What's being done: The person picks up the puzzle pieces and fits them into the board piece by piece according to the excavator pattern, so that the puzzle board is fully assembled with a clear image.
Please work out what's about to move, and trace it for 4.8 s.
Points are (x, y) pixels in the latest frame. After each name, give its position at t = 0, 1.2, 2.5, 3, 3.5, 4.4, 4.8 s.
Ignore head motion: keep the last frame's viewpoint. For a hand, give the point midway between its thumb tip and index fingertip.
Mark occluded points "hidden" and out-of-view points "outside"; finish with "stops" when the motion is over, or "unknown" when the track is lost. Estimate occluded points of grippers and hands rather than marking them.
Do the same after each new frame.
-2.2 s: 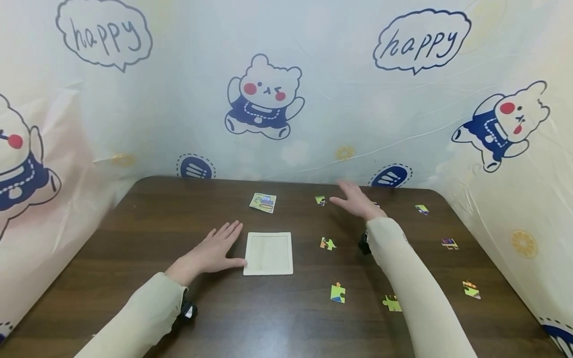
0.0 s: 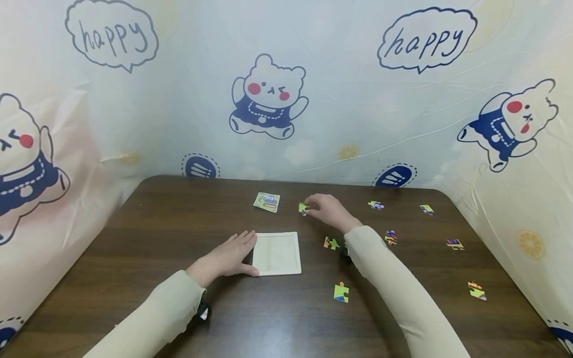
green corner puzzle piece with dark joint: (304, 209) (262, 243) stops
green puzzle piece with blue cab: (376, 205) (376, 205) (376, 205) (376, 205) (375, 205) (367, 204) (335, 194)
right hand: (298, 209) (257, 246) (300, 203) (351, 191) (365, 206) (362, 206) (331, 198)

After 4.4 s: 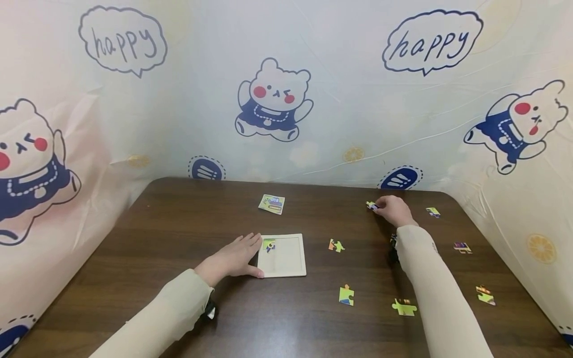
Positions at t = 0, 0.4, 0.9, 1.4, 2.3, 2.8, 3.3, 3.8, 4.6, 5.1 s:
green puzzle piece with blue cab: (372, 206) (340, 196) (297, 222) (282, 244) stops
right hand: (367, 208) (336, 200) (294, 226) (274, 247) (274, 249) (277, 245) (340, 191) (407, 181) (421, 217) (419, 221)

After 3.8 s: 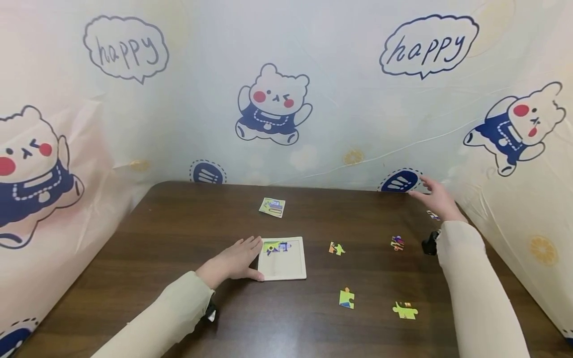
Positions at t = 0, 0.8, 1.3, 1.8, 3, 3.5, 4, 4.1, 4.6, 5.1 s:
green corner puzzle piece with blue patch: (432, 216) (433, 215) (432, 215) (427, 221) (423, 226) (425, 219) (387, 205) (376, 204) (324, 220) (294, 238)
right hand: (406, 183) (421, 219) (420, 223) (419, 229) (417, 230) (417, 224) (378, 208) (368, 208) (314, 224) (284, 243)

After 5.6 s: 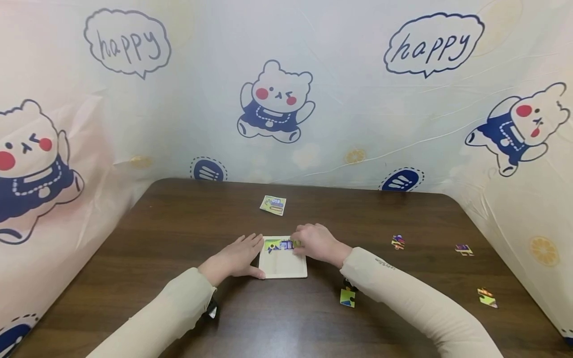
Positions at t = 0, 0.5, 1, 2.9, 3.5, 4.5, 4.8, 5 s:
green puzzle piece with orange edge: (337, 247) (337, 247) (337, 247) (333, 244) (304, 241) (272, 255) stops
right hand: (284, 248) (285, 251) (299, 232) (328, 248) (298, 245) (267, 259) stops

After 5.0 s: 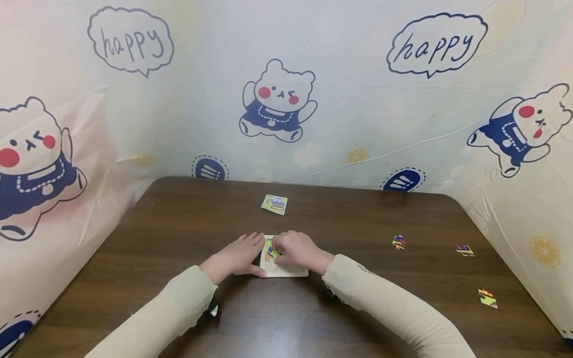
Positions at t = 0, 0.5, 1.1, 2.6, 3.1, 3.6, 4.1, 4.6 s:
purple, red and yellow puzzle piece: (399, 242) (399, 242) (399, 242) (399, 242) (398, 240) (397, 241) (389, 237) (350, 233)
right hand: (266, 257) (263, 258) (262, 258) (383, 236) (394, 246) (395, 247) (385, 241) (347, 238)

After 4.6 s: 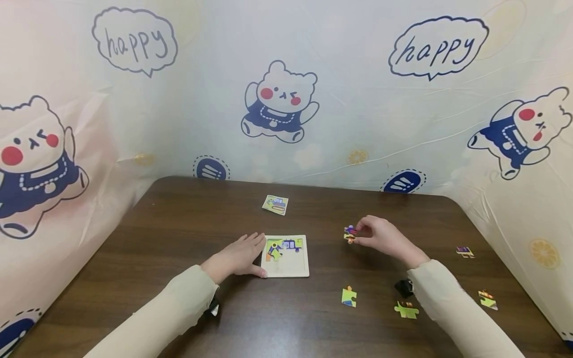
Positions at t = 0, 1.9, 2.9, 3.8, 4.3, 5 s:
purple, red and yellow puzzle piece: (351, 234) (286, 253) stops
right hand: (348, 239) (278, 259) (315, 236) (414, 215) (450, 238) (458, 254)

